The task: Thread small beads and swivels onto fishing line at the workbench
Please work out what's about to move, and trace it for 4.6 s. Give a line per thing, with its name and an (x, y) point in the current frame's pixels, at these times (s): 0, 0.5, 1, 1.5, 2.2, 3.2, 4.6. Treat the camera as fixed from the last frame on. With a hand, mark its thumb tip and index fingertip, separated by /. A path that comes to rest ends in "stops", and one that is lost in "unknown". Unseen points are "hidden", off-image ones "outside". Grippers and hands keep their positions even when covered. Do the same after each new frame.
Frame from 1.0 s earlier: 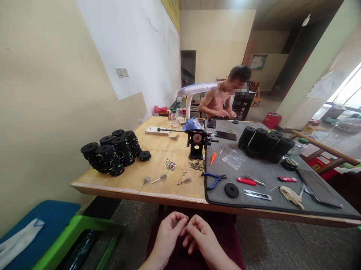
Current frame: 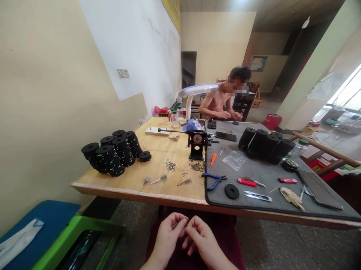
left hand: (187, 219)/(187, 221) (187, 219)/(187, 221) (187, 220)/(187, 222) (185, 225)/(189, 225) (189, 218)/(187, 223) (176, 211)/(173, 217) (194, 219)/(191, 227)
right hand: (185, 224)/(189, 231) (185, 224)/(188, 231) (186, 222)/(189, 230) (188, 220)/(189, 227) (190, 228)/(189, 234) (220, 215)/(215, 214) (193, 228)/(193, 236)

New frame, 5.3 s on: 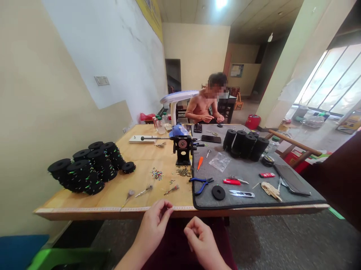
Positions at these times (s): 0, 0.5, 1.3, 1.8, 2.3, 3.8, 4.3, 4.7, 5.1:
wire threader bundle with dark beads and white stem: (146, 190) (146, 190) (146, 190) (151, 194) (177, 238) (176, 240) stops
left hand: (172, 208)/(173, 210) (172, 190)/(177, 183) (137, 186)/(141, 180) (157, 195)/(158, 194) (183, 230)/(177, 236) stops
right hand: (184, 228)/(188, 236) (191, 220)/(193, 228) (185, 223)/(188, 230) (184, 223)/(188, 231) (178, 227)/(184, 233) (179, 233)/(184, 239) (176, 240)/(183, 244) (176, 238)/(183, 244) (179, 232)/(184, 239)

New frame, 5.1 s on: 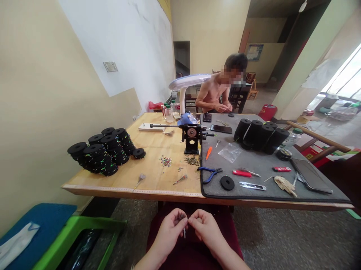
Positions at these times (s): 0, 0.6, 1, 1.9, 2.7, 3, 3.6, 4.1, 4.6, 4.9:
wire threader bundle with dark beads and white stem: (183, 225) (182, 223) (181, 224) (176, 219) (174, 220) (176, 217) (169, 192) (164, 176) stops
wire threader bundle with orange beads: (181, 179) (181, 179) (181, 179) (181, 179) (181, 179) (181, 179) (181, 179) (184, 177) (180, 192) (183, 215)
left hand: (190, 217)/(187, 220) (191, 219)/(187, 221) (190, 222)/(189, 222) (183, 208)/(183, 212) (187, 211)/(186, 218) (186, 211)/(186, 219) (167, 178)/(169, 175) (181, 180)/(185, 174) (184, 193)/(184, 189) (187, 214)/(184, 217)
right hand: (187, 216)/(192, 223) (193, 209)/(198, 217) (192, 210)/(197, 218) (194, 226)/(196, 227) (195, 210)/(191, 211) (184, 215)/(188, 216) (194, 204)/(196, 209) (195, 205)/(197, 210) (195, 207)/(198, 211) (190, 211)/(195, 216)

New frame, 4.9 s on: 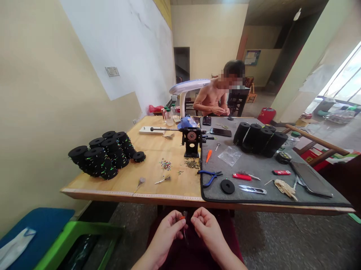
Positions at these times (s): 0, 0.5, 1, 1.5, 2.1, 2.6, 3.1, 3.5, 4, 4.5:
right hand: (190, 215)/(195, 220) (186, 219)/(191, 224) (187, 220)/(190, 225) (187, 220)/(190, 225) (186, 220)/(190, 225) (189, 218)/(192, 224) (190, 217)/(193, 224) (190, 218)/(192, 226) stops

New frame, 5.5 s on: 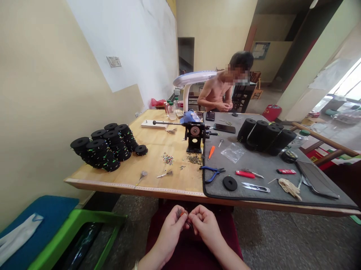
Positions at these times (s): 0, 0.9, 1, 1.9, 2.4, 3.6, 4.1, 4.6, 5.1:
wire threader bundle with orange beads: (184, 216) (186, 219) (186, 219) (181, 219) (176, 209) (177, 206) (176, 205) (178, 207) (182, 192)
left hand: (189, 212)/(186, 217) (191, 216)/(189, 219) (191, 215)/(189, 219) (190, 217)/(191, 218) (185, 206)/(184, 208) (189, 203)/(187, 210) (187, 200)/(186, 208) (188, 203)/(188, 210) (186, 188)/(187, 189)
right hand: (188, 213)/(192, 218) (195, 209)/(198, 213) (195, 209)/(198, 213) (189, 216)/(193, 219) (195, 222)/(197, 224) (203, 206)/(199, 203) (188, 205)/(192, 207) (187, 205)/(188, 205) (194, 200)/(197, 207)

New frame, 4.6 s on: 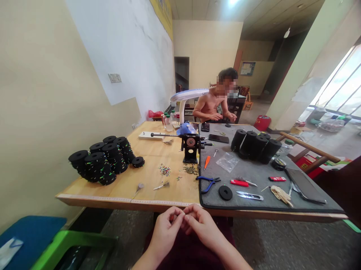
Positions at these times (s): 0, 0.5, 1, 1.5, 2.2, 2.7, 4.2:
wire threader bundle with dark beads and white stem: (164, 185) (164, 185) (164, 185) (169, 202) (184, 231) stops
wire threader bundle with orange beads: (175, 218) (178, 203) (181, 192) stops
left hand: (185, 214)/(185, 221) (182, 199)/(183, 200) (164, 184)/(167, 176) (174, 196)/(172, 198) (190, 224)/(185, 230) (190, 226)/(185, 231) (187, 224)/(184, 227)
right hand: (183, 216)/(184, 216) (191, 211)/(194, 218) (194, 215)/(196, 220) (191, 217)/(193, 224) (184, 222)/(189, 228) (185, 224)/(188, 229) (184, 228)/(188, 237)

